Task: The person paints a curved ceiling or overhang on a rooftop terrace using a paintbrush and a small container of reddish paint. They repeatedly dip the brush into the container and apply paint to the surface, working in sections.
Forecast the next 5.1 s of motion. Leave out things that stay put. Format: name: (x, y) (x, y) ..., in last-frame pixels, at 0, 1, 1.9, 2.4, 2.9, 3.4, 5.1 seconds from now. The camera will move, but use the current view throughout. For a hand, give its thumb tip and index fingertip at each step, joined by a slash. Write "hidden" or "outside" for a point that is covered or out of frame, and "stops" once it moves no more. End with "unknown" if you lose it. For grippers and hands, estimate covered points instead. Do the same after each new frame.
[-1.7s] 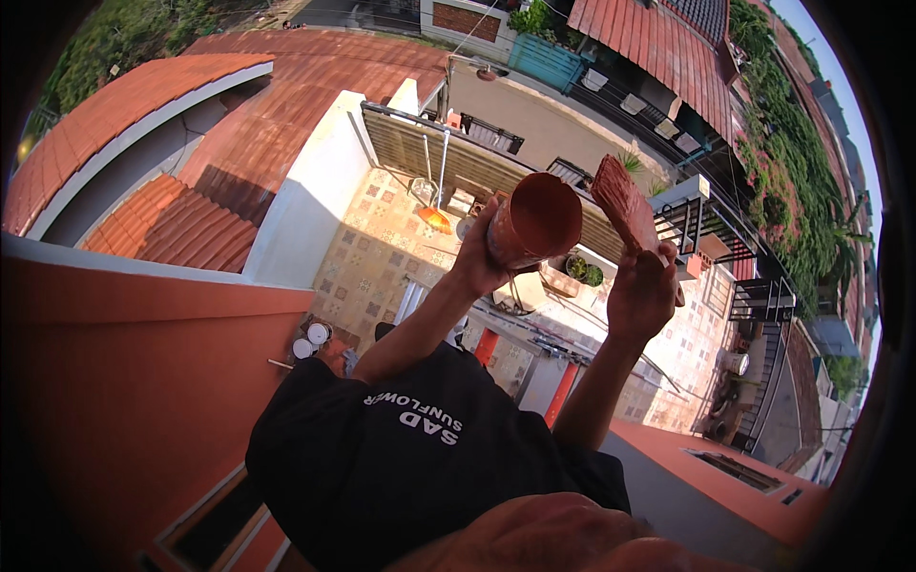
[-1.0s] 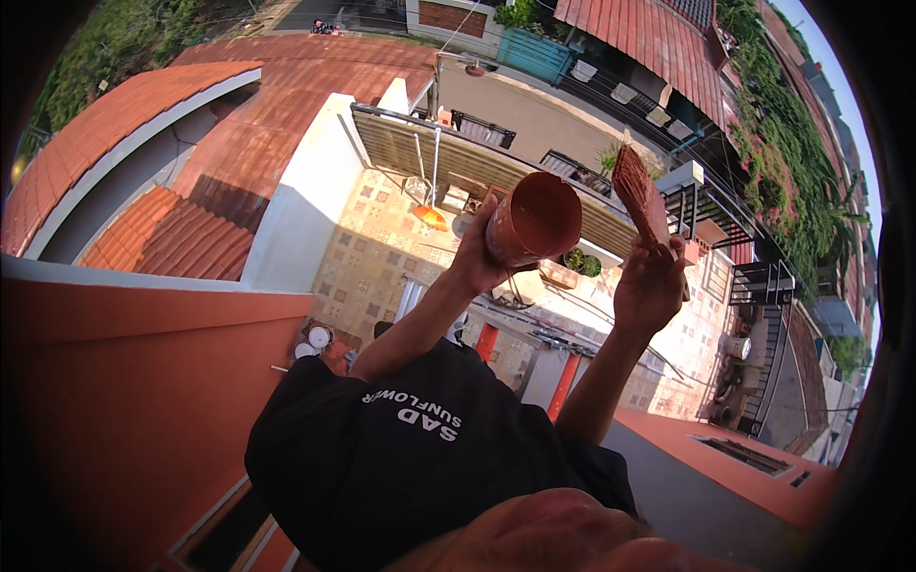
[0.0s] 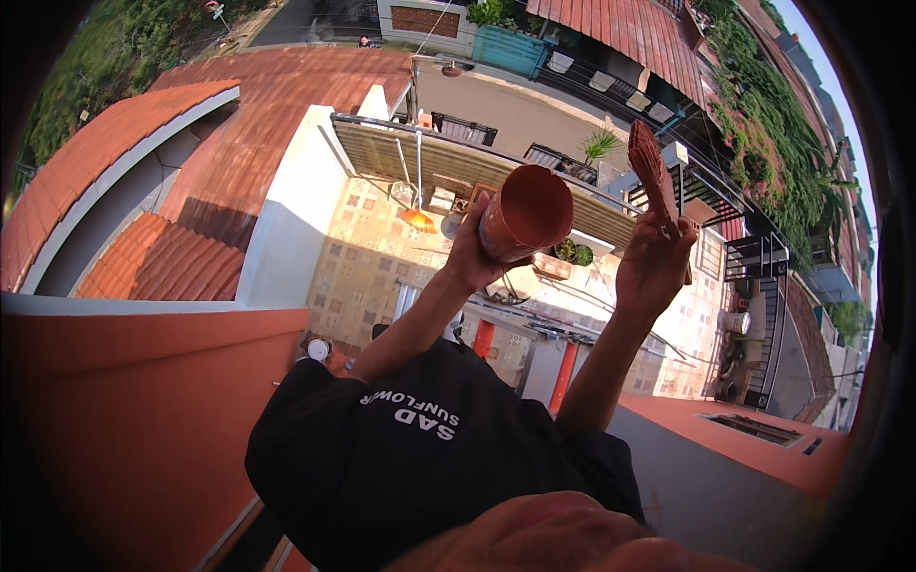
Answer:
small paint container: (527, 212) (530, 216) (534, 217) (541, 218) (547, 219) (550, 222) (551, 228)
paintbrush: (658, 190) (686, 185) (685, 184) (688, 188) (693, 193) (698, 200) (705, 206)
right hand: (679, 238)/(670, 219) (713, 244)/(704, 223) (712, 248)/(707, 222) (716, 255)/(712, 229) (719, 258)/(716, 234) (722, 266)/(719, 241) (727, 272)/(723, 248)

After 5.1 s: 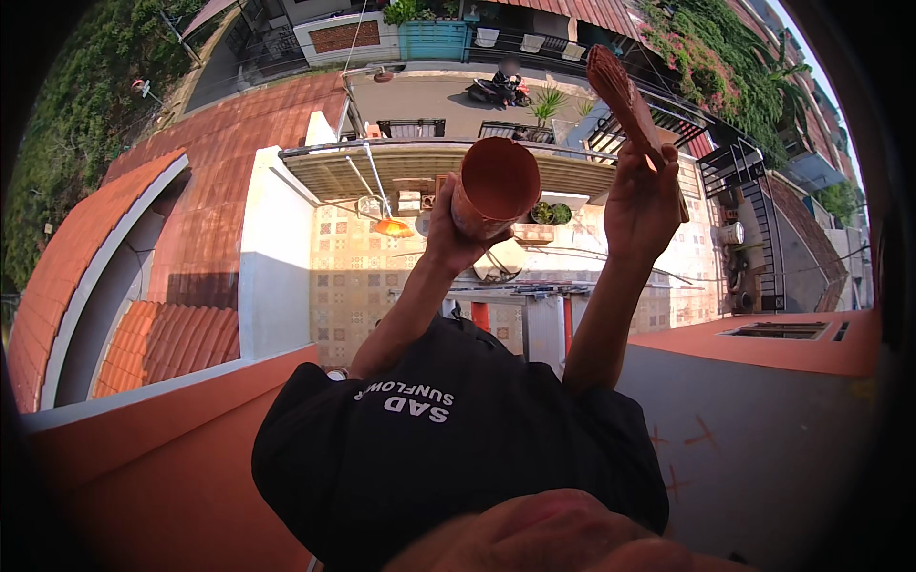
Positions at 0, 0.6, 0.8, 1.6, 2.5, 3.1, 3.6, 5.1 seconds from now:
small paint container: (495, 186) (497, 182) (499, 182) (510, 172) (498, 164) (486, 147) stops
paintbrush: (633, 114) (637, 113) (645, 120) (669, 108) (736, 38) (775, 1) hidden hidden
left hand: (445, 176)/(490, 171) (450, 172)/(492, 168) (454, 179)/(492, 168) (464, 161)/(506, 161) (458, 158)/(497, 156) (446, 141)/(491, 142) (450, 135)/(494, 138) (452, 144)/(494, 147)
right hand: (679, 172)/(666, 148) (682, 171)/(672, 148) (686, 179)/(677, 156) (711, 173)/(692, 149) (747, 69)/(763, 60) (806, 37)/(814, 42) unknown

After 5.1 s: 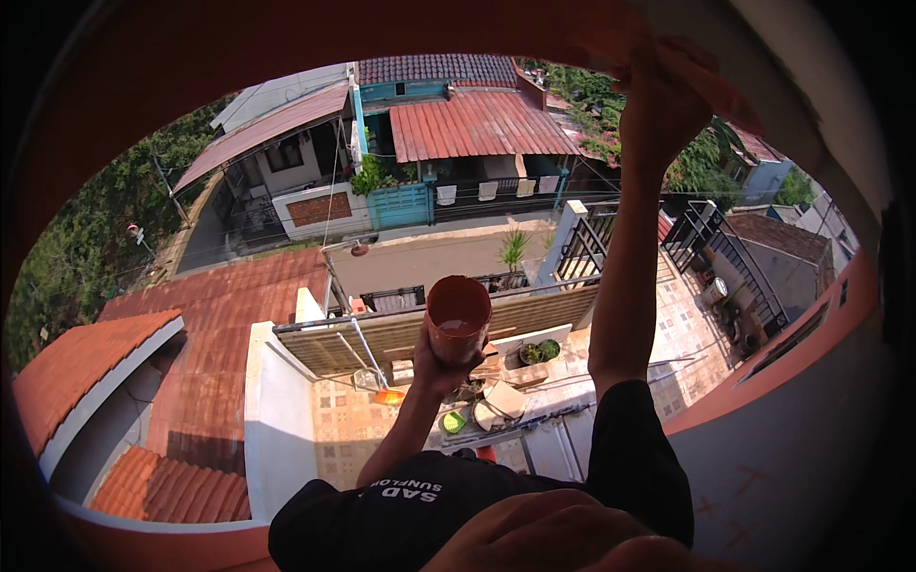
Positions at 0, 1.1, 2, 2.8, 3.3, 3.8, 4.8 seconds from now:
small paint container: (458, 317) (460, 324) (453, 321) (451, 322) (444, 324) (446, 323) (444, 293)
paintbrush: (673, 60) (561, 31) (657, 56) (544, 117) (677, 99) (671, 94) outside
left hand: (427, 318)/(462, 313) (431, 328)/(465, 321) (427, 326)/(455, 317) (419, 322)/(455, 317) (414, 324)/(449, 316) (416, 323)/(452, 316) (414, 295)/(447, 287)
right hand: (625, 44)/(646, 37) (526, 56)/(516, 24) (592, 35)/(604, 19) (548, 114)/(544, 95) (658, 101)/(679, 95) (660, 92)/(675, 92) outside

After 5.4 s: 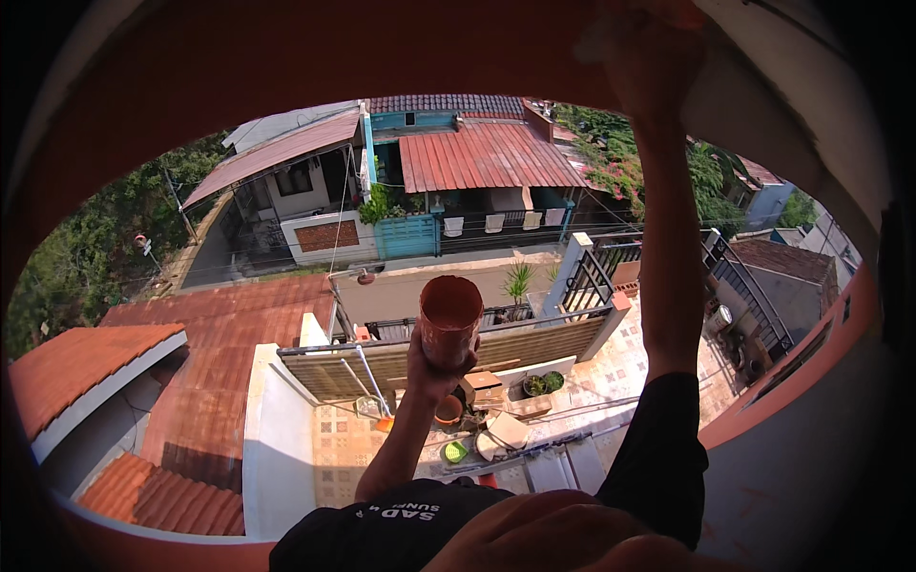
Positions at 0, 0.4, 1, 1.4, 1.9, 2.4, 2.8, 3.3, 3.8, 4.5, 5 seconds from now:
small paint container: (449, 319) (457, 320) (465, 318) (457, 323) (458, 325) (447, 328) (454, 326) (457, 331) stops
paintbrush: (644, 10) (658, 11) (645, 5) (609, 51) (606, 27) outside (632, 27) (502, 0) (561, 14) (546, 30) (664, 28)
left hand: (420, 321)/(453, 314) (430, 323)/(461, 315) (436, 318)/(466, 313) (426, 321)/(459, 318) (431, 326)/(460, 320) (421, 329)/(453, 323) (426, 326)/(460, 321) (429, 329)/(462, 323) stops
right hand: outside outside outside (573, 22)/(580, 1) outside outside (603, 11)/outside outside (543, 3)/outside outside (641, 27)/(642, 13)

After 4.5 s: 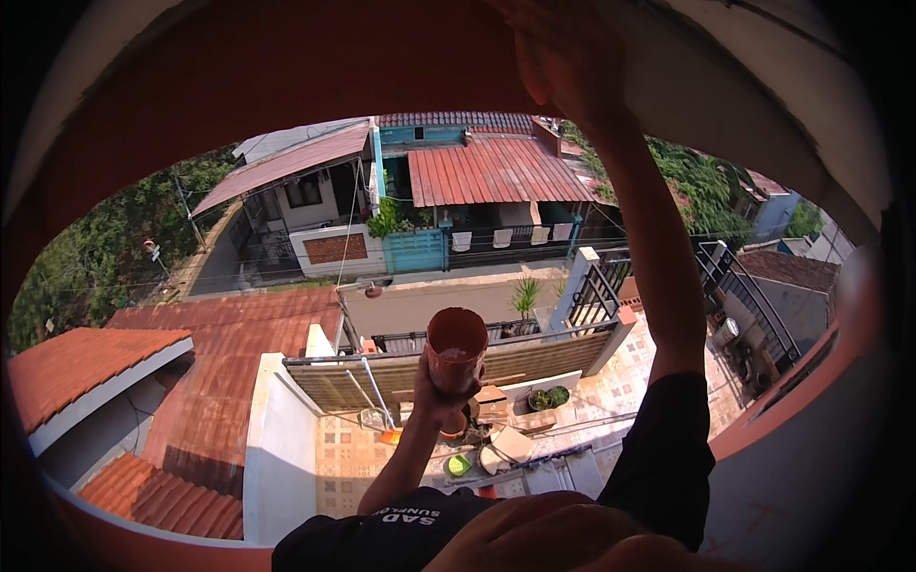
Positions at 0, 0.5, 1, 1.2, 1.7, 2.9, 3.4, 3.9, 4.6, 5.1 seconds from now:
paintbrush: (530, 50) (654, 40) (667, 64) (666, 61) (661, 63) (654, 61) (650, 56) (652, 59) (623, 64) (664, 75)
right hand: (508, 19)/outside (630, 41)/(632, 26) (674, 56)/(667, 48) (675, 50)/(674, 45) (651, 48)/(660, 47) (634, 27)/(640, 44) (628, 24)/(636, 40) (632, 23)/(641, 40) (612, 25)/(625, 43) (624, 27)/(638, 45)

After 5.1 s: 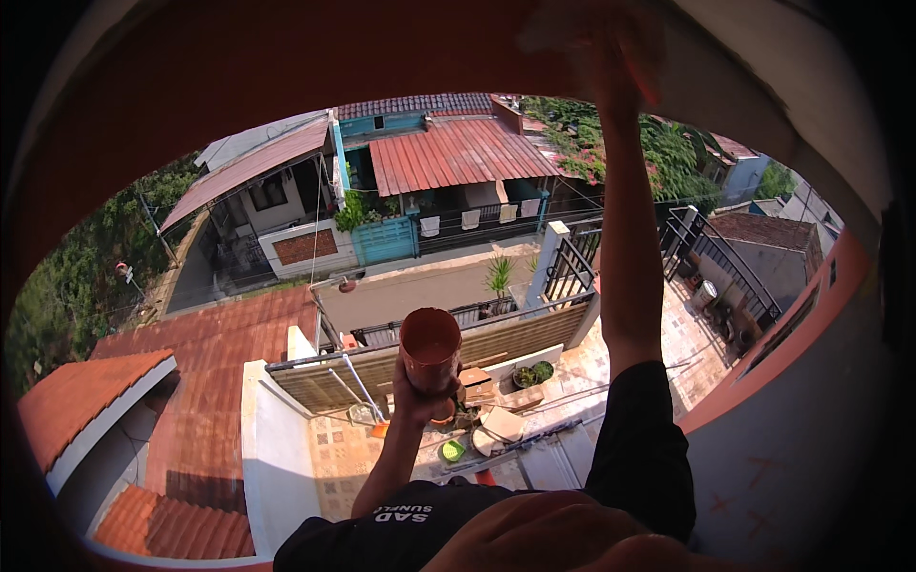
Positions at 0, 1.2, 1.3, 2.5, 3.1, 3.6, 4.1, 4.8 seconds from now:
paintbrush: (627, 43) (688, 86) (691, 87) (582, 98) (619, 85) (623, 78) (660, 65) (663, 52)
right hand: outside/(599, 14) (645, 51)/(642, 39) (653, 48)/(649, 35) (567, 83)/(555, 69) (600, 76)/(581, 53) (603, 58)/(601, 44) (607, 48)/(609, 35) (629, 41)/(625, 28)

